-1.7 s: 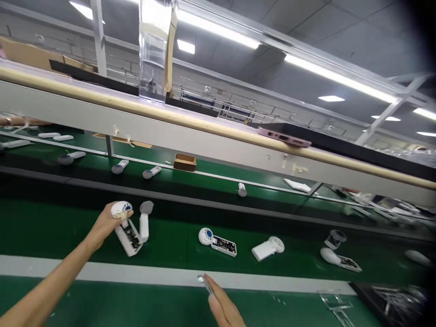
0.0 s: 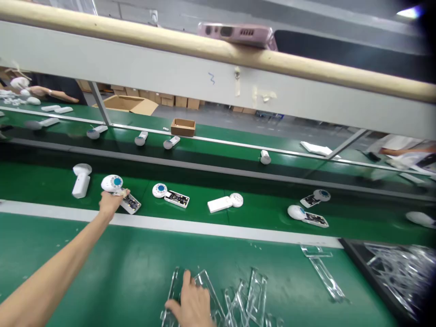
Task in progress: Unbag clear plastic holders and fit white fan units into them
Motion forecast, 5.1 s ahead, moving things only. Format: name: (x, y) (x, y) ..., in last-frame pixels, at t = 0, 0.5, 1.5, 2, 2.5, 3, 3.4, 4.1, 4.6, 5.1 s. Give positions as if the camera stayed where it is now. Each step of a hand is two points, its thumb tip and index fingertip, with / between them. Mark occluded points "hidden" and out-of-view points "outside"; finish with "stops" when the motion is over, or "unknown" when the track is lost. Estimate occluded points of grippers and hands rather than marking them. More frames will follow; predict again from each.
white handheld fan unit: (101, 211) (73, 184) (73, 184) (73, 184) (73, 184) (73, 184) (73, 184) hidden hidden hidden
white handheld fan unit: (170, 195) (165, 184) (192, 255) (180, 253) (172, 264) (127, 203) (111, 181) stops
white handheld fan unit: (225, 203) (225, 203) (225, 203) (225, 203) (225, 203) (225, 203) (160, 188) (222, 226) (216, 244) (213, 253)
clear plastic holder: (116, 226) (80, 197) (80, 197) (80, 197) (80, 197) (80, 197) (80, 197) hidden hidden hidden
clear plastic holder: (172, 295) (179, 262) (188, 239) (196, 251) (192, 241) (144, 205) (120, 187) stops
clear plastic holder: hidden hidden hidden hidden hidden (177, 294) (189, 273) (196, 233) (212, 243) (207, 243)
right hand: (173, 298)/(181, 272) (190, 254)/(180, 259) (188, 243)/(195, 216) (207, 227)/(195, 225) (208, 217)/(193, 234) (176, 299)/(179, 272) (190, 285)/(189, 252) (196, 245)/(206, 218) (228, 227)/(213, 235) (226, 220)/(214, 234)

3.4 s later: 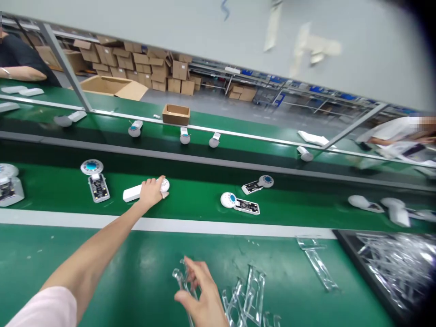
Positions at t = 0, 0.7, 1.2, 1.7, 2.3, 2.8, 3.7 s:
white handheld fan unit: (146, 191) (196, 240) (198, 264) (199, 296) (176, 242) (113, 186) (113, 186)
white handheld fan unit: (240, 203) (240, 203) (240, 203) (240, 203) (240, 203) (240, 203) (187, 267)
clear plastic holder: (184, 282) (191, 242) (211, 253) (204, 253) (190, 243) (128, 190) (128, 190)
clear plastic holder: hidden hidden hidden hidden (207, 302) (198, 284) (195, 280)
left hand: (170, 193)/(166, 179) (185, 213)/(193, 203) (213, 252)/(203, 234) unknown
right hand: (185, 293)/(183, 257) (192, 255)/(203, 224) (227, 231)/(211, 240) (226, 224)/(212, 241) (214, 223)/(201, 238) (204, 286)/(199, 280) (202, 266)/(198, 248)

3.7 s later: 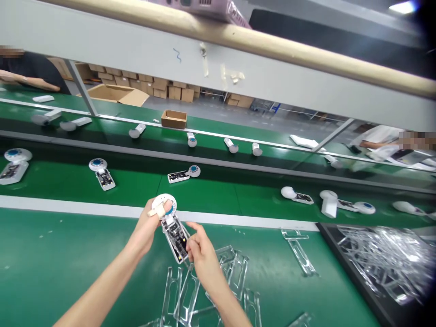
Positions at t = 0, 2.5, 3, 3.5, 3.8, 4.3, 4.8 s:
white handheld fan unit: (172, 226) (95, 173) (95, 173) (95, 173) hidden hidden hidden
white handheld fan unit: (184, 174) (150, 174) (185, 202) (175, 207) (178, 226) (153, 197) (137, 179)
white handheld fan unit: (296, 195) (296, 195) (296, 195) (296, 195) (296, 195) (296, 195) (272, 180)
clear plastic holder: (178, 240) (98, 178) (98, 178) (98, 178) hidden hidden hidden
clear plastic holder: hidden (195, 259) (185, 215) (185, 220) (197, 227) (164, 204) (138, 186)
left hand: (171, 200)/(167, 199) (162, 171)/(155, 166) (194, 194)/(187, 181) (201, 212)/(198, 208) (215, 223)/(207, 213) unknown
right hand: (187, 238)/(185, 226) (200, 244)/(196, 230) (190, 219)/(197, 200) (199, 226)/(200, 207) (227, 211)/(213, 220) (230, 277)/(219, 261) (219, 261)/(217, 263)

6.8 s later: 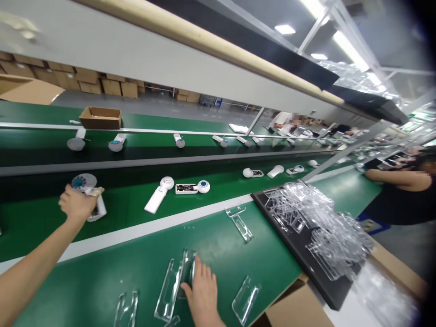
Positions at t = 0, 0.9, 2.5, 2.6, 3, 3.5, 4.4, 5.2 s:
white handheld fan unit: (159, 194) (183, 208) (75, 209) (60, 192) hidden hidden hidden hidden
white handheld fan unit: (193, 188) (193, 188) (193, 188) (193, 188) (130, 207) (182, 208) (197, 220) (125, 198)
clear plastic holder: (189, 271) (192, 217) (91, 221) (65, 201) hidden hidden hidden hidden
clear plastic holder: (168, 289) (168, 289) (165, 293) (164, 297) (192, 265) (182, 218) (193, 234) (121, 212)
right hand: (192, 282)/(195, 257) (198, 219)/(195, 200) (163, 279)/(170, 256) (166, 293)/(170, 255) (195, 239)/(189, 236) (202, 223)/(204, 203) (242, 218)/(230, 218) unknown

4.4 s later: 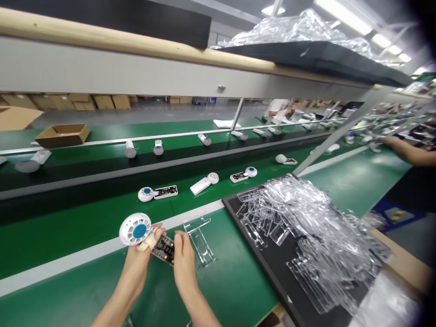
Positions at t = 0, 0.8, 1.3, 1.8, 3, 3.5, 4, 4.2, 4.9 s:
white handheld fan unit: (146, 238) (87, 216) (41, 230) (41, 230) (41, 230) (41, 230) (41, 230) (41, 230) hidden
white handheld fan unit: (157, 193) (157, 193) (164, 201) (174, 213) (62, 258) (65, 230) (62, 232) stops
white handheld fan unit: (204, 183) (204, 183) (204, 183) (204, 183) (204, 183) (204, 183) (204, 183) (204, 183) (107, 205)
clear plastic holder: (164, 249) (89, 230) (39, 240) (39, 240) (39, 240) (39, 240) (39, 240) hidden hidden
clear plastic holder: (202, 246) (202, 246) (200, 245) (186, 228) (106, 253) (80, 228) (73, 227) stops
clear plastic holder: (197, 223) (197, 223) (197, 223) (197, 223) (197, 223) (197, 223) (197, 223) (197, 223) (190, 213)
clear plastic holder: hidden hidden hidden hidden hidden hidden (150, 308) (189, 250) (189, 250)
clear plastic holder: hidden hidden hidden hidden hidden hidden (177, 296) (209, 269) (209, 269)
left hand: (162, 230)/(160, 226) (108, 194)/(83, 196) unknown

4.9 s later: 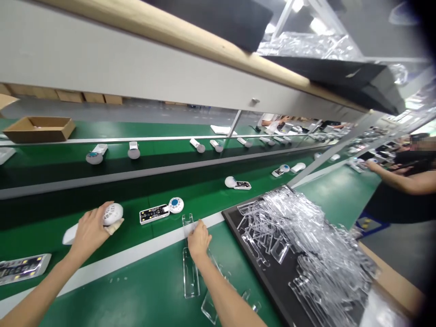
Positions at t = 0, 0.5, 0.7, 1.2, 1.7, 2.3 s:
white handheld fan unit: (95, 223) (157, 229) (162, 233) (159, 231) (148, 234) (82, 289)
clear plastic holder: (189, 227) (194, 226) (179, 248) (173, 264) (159, 272) (106, 296)
left hand: (119, 217)/(113, 203) (122, 217)/(126, 214) (144, 224)/(151, 218) (159, 234)/(164, 225) (145, 249)/(151, 233) (86, 275)/(88, 265)
right hand: (198, 232)/(200, 221) (198, 235)/(193, 222) (186, 251)/(182, 224) (176, 263)/(177, 234) (164, 282)/(158, 248) (143, 256)/(135, 277)

